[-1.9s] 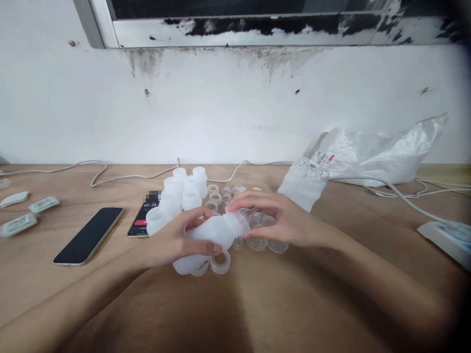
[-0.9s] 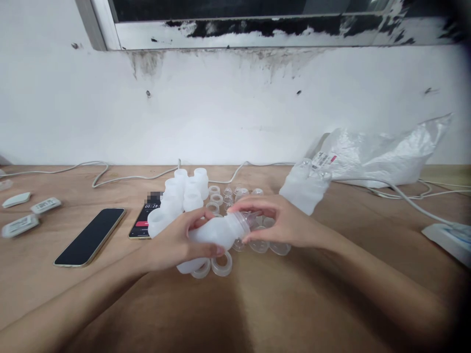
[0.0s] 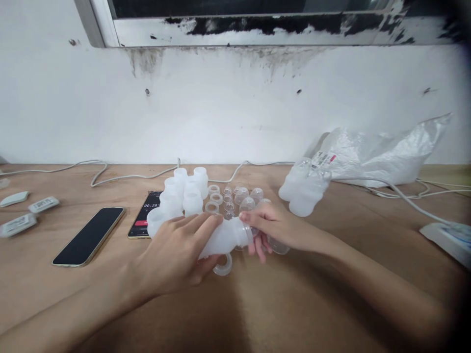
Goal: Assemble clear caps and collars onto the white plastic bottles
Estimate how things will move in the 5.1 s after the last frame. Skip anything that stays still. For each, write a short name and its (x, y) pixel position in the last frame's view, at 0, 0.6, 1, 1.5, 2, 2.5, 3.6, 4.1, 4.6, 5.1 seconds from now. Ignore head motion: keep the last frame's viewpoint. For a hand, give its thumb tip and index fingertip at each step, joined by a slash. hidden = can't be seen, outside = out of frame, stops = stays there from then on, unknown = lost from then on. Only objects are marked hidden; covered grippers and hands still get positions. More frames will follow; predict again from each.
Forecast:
white plastic bottle: (215, 238) (213, 237) (212, 239) (212, 236) (215, 238) (210, 234) (216, 231) (212, 230) (211, 226) (208, 222)
clear collar with nipple: (243, 231) (241, 228) (241, 232) (240, 227) (241, 232) (238, 225) (239, 221) (235, 219) (232, 214) (227, 207)
clear dome cap: (279, 244) (279, 244) (279, 244) (279, 244) (279, 244) (279, 244) (279, 244) (281, 242) (277, 206) (259, 191)
left hand: (219, 249)/(223, 227) (221, 252)/(219, 223) (218, 253)/(219, 223) (217, 250)/(219, 220) (218, 250)/(222, 222) (219, 249)/(219, 219) (217, 239)/(220, 215) (217, 240)/(215, 214) (220, 239)/(213, 212) (219, 231)/(212, 207)
right hand: (235, 217)/(251, 247) (254, 244)/(233, 208) (242, 228)/(241, 232) (243, 225)/(235, 217) (235, 222)/(243, 238) (246, 239)/(229, 213) (265, 236)/(260, 213) (282, 238)/(287, 236) (286, 211)/(276, 200) (269, 197)/(250, 177)

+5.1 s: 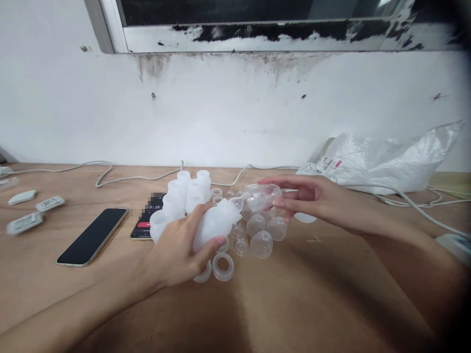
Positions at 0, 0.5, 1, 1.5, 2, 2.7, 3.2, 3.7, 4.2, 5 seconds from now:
white plastic bottle: (210, 227) (213, 231) (213, 232) (210, 233) (210, 237) (211, 240) (213, 241) (283, 196) (306, 209) (328, 222)
clear collar with nipple: (230, 212) (238, 218) (239, 218) (237, 219) (238, 222) (237, 225) (241, 225) (333, 168) (341, 186) (348, 202)
clear dome cap: (263, 198) (254, 213) (254, 215) (251, 215) (252, 218) (249, 221) (254, 220) (356, 160) (356, 180) (355, 195)
left hand: (222, 237)/(215, 211) (226, 244)/(225, 211) (225, 246)/(216, 221) (223, 246)/(214, 223) (224, 248)/(217, 226) (224, 250)/(215, 232) (228, 252)/(220, 232) (229, 255)/(229, 205) (227, 249)/(229, 211) (222, 245)/(225, 218)
right hand: (274, 203)/(254, 182) (263, 225)/(242, 198) (260, 225)/(244, 202) (258, 223)/(242, 201) (257, 227)/(240, 206) (252, 232)/(237, 210) (255, 233)/(239, 207) (350, 157)/(331, 154) unknown

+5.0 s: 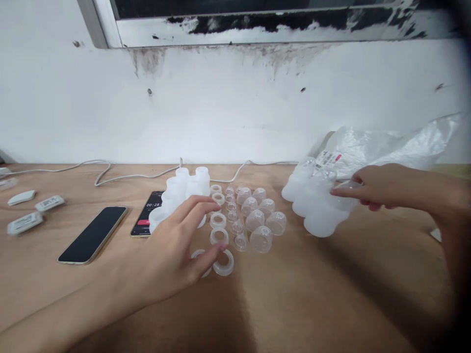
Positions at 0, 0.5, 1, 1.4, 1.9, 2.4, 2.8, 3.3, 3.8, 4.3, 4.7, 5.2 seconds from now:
clear collar ring: (201, 263) (202, 261) (203, 262) (203, 248) (204, 235) stops
left hand: (220, 240)/(223, 213) (210, 260)/(218, 245) (198, 261)/(208, 259) (195, 251)/(203, 253) (195, 250)/(207, 239) (195, 255)/(210, 238) (205, 318)/(213, 259) stops
right hand: (329, 191)/(364, 202) (326, 196)/(362, 208) (312, 198)/(327, 184) (242, 282)/(233, 271) (230, 270)/(222, 255) (249, 287)/(234, 267) (261, 322)/(233, 273) stops

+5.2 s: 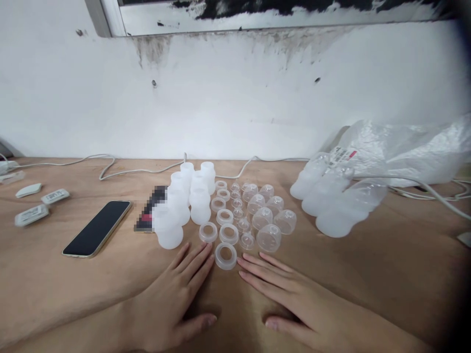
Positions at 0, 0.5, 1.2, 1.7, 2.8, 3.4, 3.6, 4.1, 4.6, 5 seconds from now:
clear collar ring: (225, 256) (225, 256) (225, 256) (226, 256) (223, 239) (236, 242) (234, 240) (240, 250) (229, 251) (233, 260)
clear silicone nipple: (247, 240) (247, 240) (247, 240) (247, 240) (241, 261) (244, 245) (241, 242) (243, 250) (233, 254) (240, 258)
right hand: (269, 324)/(240, 274) (269, 324)/(239, 274) (271, 282)/(251, 267) (252, 238)/(250, 238) (242, 268)/(241, 244) (239, 253)/(242, 253) (241, 254)/(242, 247) (246, 252)/(251, 254) (251, 250)/(247, 240) (241, 253)/(236, 261)

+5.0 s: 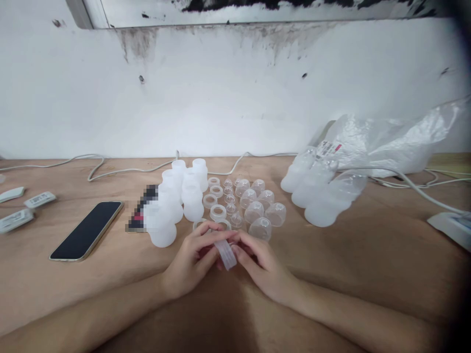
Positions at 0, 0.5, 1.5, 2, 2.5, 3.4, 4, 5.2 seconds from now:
clear collar ring: (225, 254) (227, 251) (223, 246) (222, 247) (225, 251) (231, 246) (232, 244) (234, 239)
clear silicone nipple: (232, 251) (234, 248) (233, 248) (233, 249) (239, 249) (241, 247) (243, 245) (248, 238)
white plastic bottle: (159, 224) (159, 224) (159, 224) (159, 224) (159, 224) (160, 223) (184, 240) (206, 246)
left hand: (222, 246)/(240, 236) (234, 268)/(238, 240) (231, 259)/(225, 240) (231, 259)/(224, 242) (233, 269)/(232, 243) (163, 214)/(145, 193) (187, 253)/(190, 233) (207, 256)/(217, 223)
right hand: (232, 246)/(228, 255) (233, 246)/(236, 261) (239, 247)/(249, 264) (241, 245)/(251, 265) (236, 252)/(233, 244) (229, 262)/(231, 236) (231, 260)/(234, 232) (238, 249)/(234, 227)

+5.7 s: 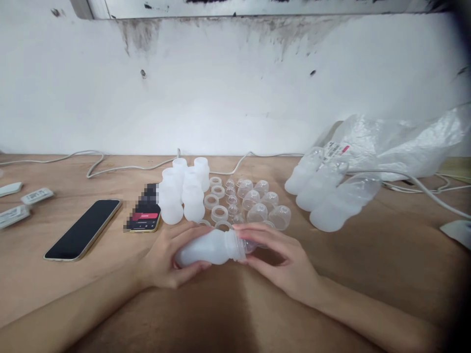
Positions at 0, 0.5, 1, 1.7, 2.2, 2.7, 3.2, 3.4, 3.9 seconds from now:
clear silicone nipple: (249, 246) (249, 244) (254, 250) (252, 236) (254, 245) (251, 240) (253, 243) (250, 240) (252, 245)
right hand: (244, 256)/(235, 237) (247, 251)/(232, 237) (237, 260)/(242, 246) (249, 257)/(235, 218) (242, 246)/(246, 249) (249, 249)/(234, 231) (244, 256)/(237, 228) (249, 252)/(234, 231) (243, 251)/(240, 238)

